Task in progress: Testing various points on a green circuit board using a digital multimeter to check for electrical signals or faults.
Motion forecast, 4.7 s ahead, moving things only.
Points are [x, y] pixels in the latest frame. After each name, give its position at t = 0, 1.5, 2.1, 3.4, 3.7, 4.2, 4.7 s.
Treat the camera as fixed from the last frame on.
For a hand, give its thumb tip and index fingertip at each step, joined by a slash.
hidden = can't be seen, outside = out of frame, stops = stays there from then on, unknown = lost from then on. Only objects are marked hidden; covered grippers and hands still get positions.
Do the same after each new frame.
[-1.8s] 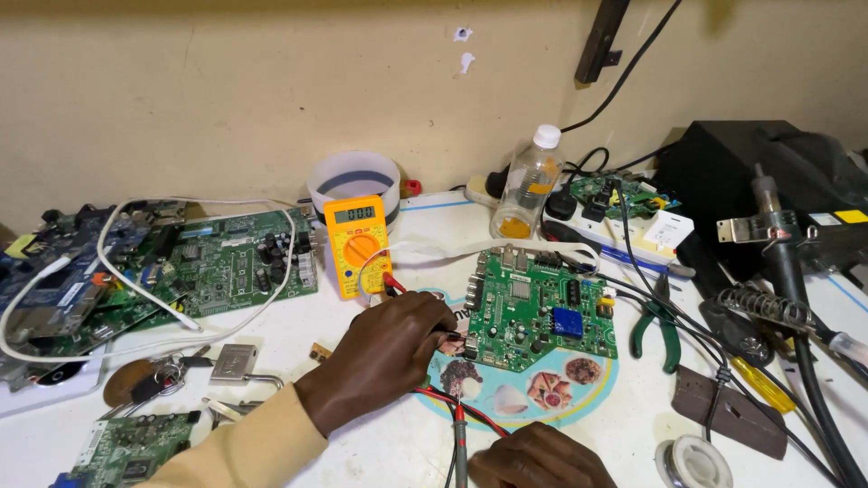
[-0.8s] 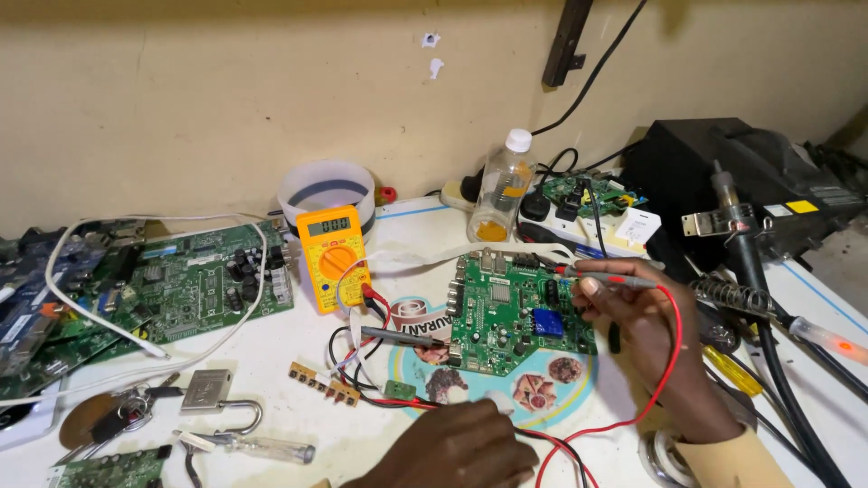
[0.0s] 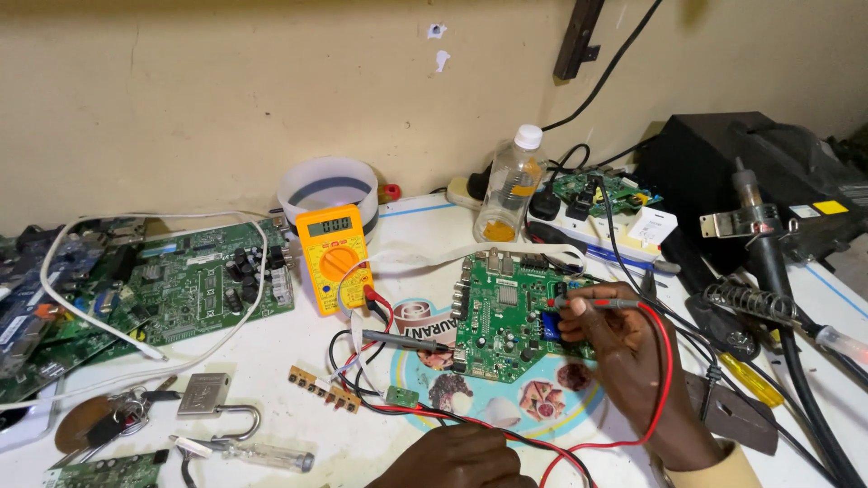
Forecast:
left hand: [533, 487]/outside [524, 478]/[506, 483] [523, 478]/[518, 475] [404, 410]/[435, 401] [498, 433]/[502, 423] [483, 428]/[495, 396] [461, 408]/[482, 390]

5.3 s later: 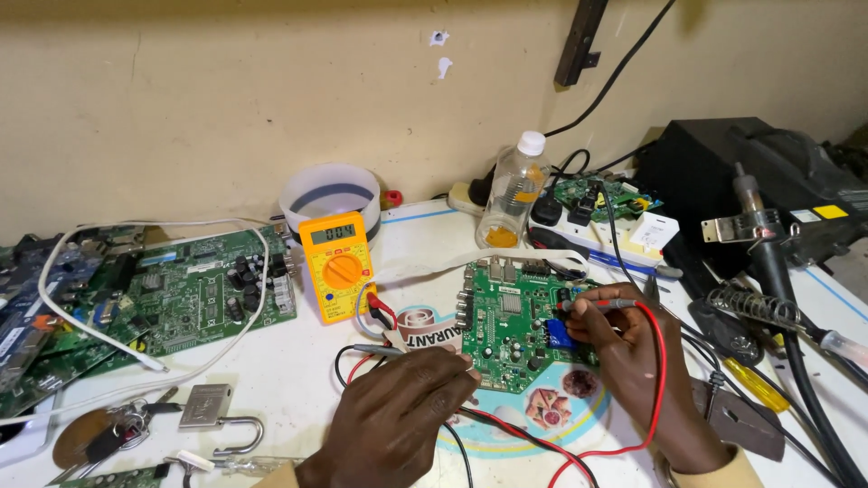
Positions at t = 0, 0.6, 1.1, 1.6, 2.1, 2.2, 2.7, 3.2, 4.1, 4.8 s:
left hand: [433, 392]/[472, 380] [427, 386]/[467, 365] [426, 354]/[428, 317] [425, 348]/[438, 317] [421, 349]/[436, 318] [420, 348]/[436, 319] [426, 352]/[437, 321] [427, 352]/[440, 322] [429, 353]/[440, 323] [432, 357]/[442, 325]

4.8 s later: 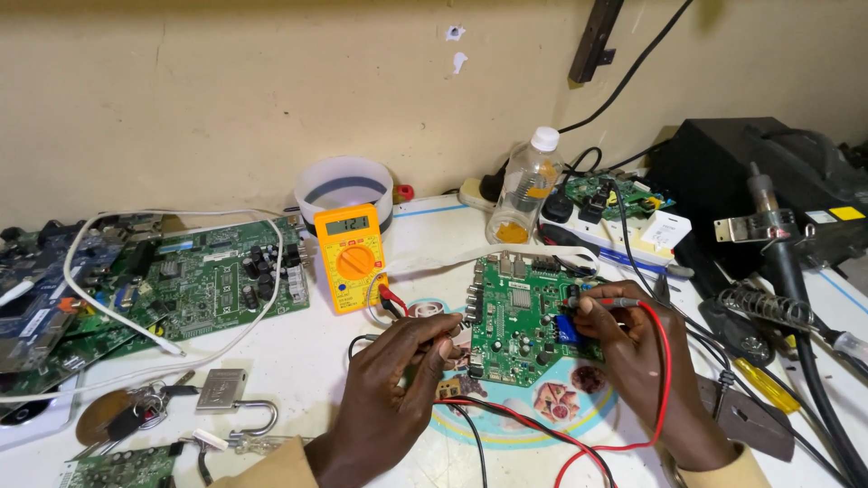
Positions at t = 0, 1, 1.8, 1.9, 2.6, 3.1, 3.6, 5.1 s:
left hand: [447, 347]/[456, 315] [445, 350]/[456, 315] [447, 350]/[456, 315] [446, 350]/[456, 315] [448, 354]/[457, 317] [448, 354]/[460, 322] [447, 349]/[454, 313] [437, 370]/[438, 366]

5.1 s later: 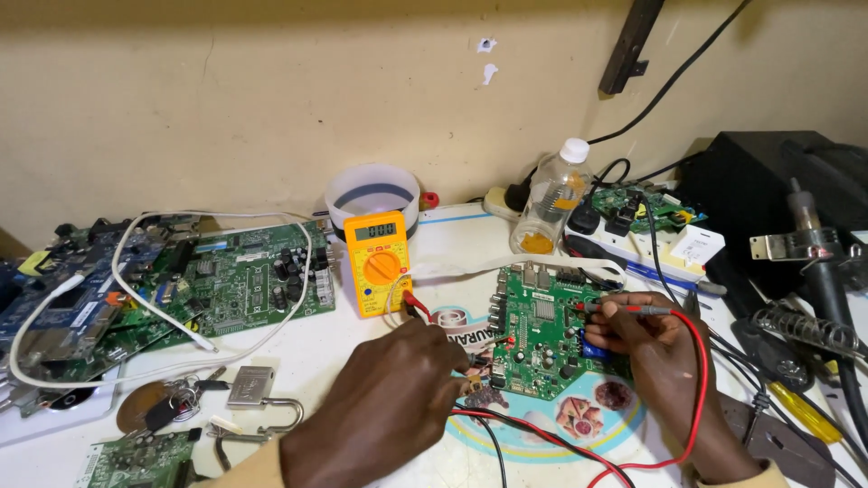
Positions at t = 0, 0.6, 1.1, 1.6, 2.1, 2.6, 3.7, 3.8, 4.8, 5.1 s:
brown push-button strip board: [471, 384] [460, 374] [458, 349] [443, 338] hidden hidden hidden hidden hidden hidden
left hand: [460, 377]/[461, 374] [460, 387]/[458, 379] [463, 361]/[472, 355] [451, 347]/[459, 345] [433, 328]/[456, 340] [414, 317]/[434, 340] [429, 326]/[414, 399] stops

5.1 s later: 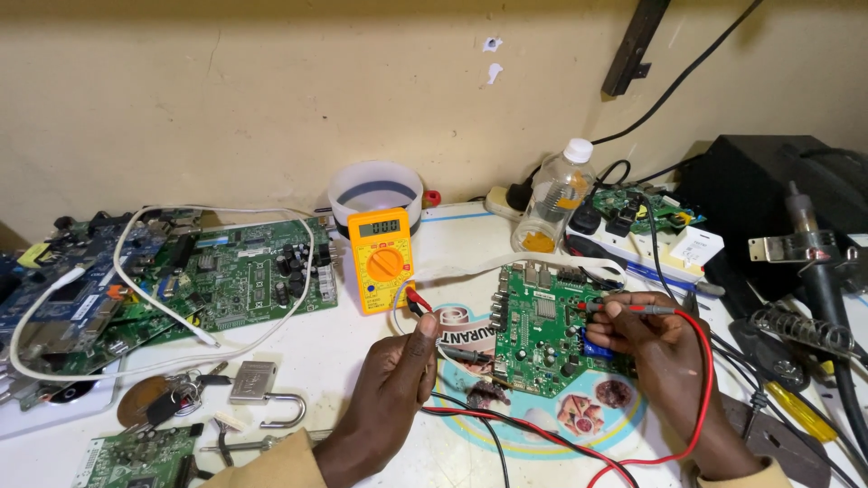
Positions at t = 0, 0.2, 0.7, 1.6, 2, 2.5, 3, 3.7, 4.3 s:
left hand: [430, 320]/[417, 397] [430, 320]/[416, 397] [431, 322]/[416, 396] [432, 321]/[409, 393] [431, 322]/[403, 381] [431, 323]/[399, 376] [431, 322]/[402, 380] stops

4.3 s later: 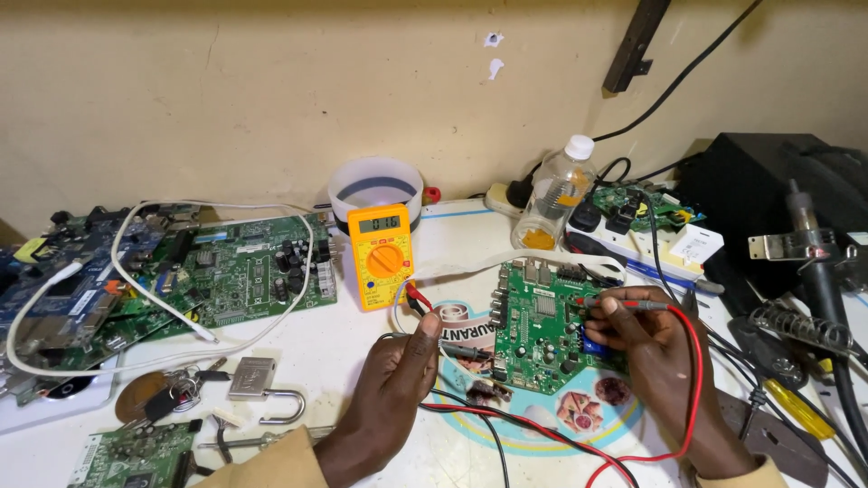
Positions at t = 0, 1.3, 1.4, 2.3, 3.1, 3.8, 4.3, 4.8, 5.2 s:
multimeter probe with red lead: [624, 304] [623, 304] [623, 304] [627, 303] [646, 303] [642, 304] [624, 310] [573, 324] [568, 327]
right hand: [607, 300]/[598, 297] [606, 301]/[595, 300] [606, 301]/[594, 299] [612, 299]/[601, 302] [629, 297]/[622, 296] [622, 300]/[621, 298] [609, 306]/[603, 299] [560, 326]/[549, 321] [556, 332]/[547, 321]

